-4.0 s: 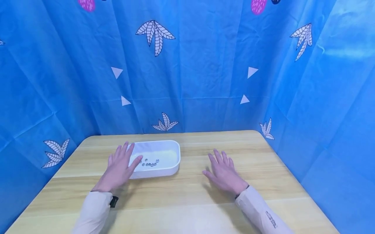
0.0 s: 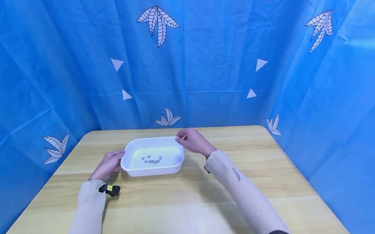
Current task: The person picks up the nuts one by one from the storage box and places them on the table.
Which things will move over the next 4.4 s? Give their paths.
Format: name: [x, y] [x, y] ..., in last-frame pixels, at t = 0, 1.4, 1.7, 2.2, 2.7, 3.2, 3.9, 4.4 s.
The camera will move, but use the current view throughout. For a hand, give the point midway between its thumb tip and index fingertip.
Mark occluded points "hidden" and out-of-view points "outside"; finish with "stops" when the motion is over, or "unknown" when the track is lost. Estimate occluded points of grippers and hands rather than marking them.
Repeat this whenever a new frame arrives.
right hand: [173, 139] [158, 144] [156, 149] [153, 157] [153, 160] [151, 162] stops

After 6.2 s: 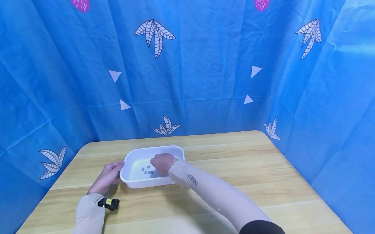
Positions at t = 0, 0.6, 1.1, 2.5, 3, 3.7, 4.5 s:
right hand: [153, 169] [157, 169] [159, 167] [169, 156] [174, 152] [188, 151] [191, 160]

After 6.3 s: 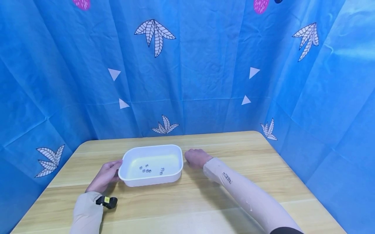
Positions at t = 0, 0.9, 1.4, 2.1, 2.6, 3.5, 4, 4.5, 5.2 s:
right hand: [188, 164] [188, 164] [190, 164] [193, 154] [185, 150] [167, 154] [161, 159] [157, 163] [153, 168]

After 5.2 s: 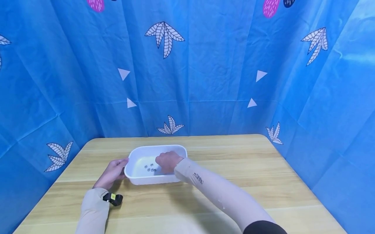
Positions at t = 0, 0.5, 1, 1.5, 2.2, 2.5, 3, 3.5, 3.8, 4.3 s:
right hand: [158, 168] [158, 169] [159, 168] [162, 168] [160, 169] [161, 168] [165, 167] [168, 165] [170, 164] [172, 161]

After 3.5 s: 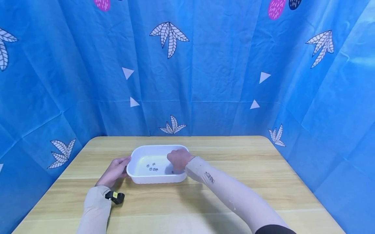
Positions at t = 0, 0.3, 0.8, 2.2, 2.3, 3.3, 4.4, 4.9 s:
right hand: [170, 165] [172, 164] [174, 161] [190, 153] [192, 153] [197, 161] [198, 166] [197, 166]

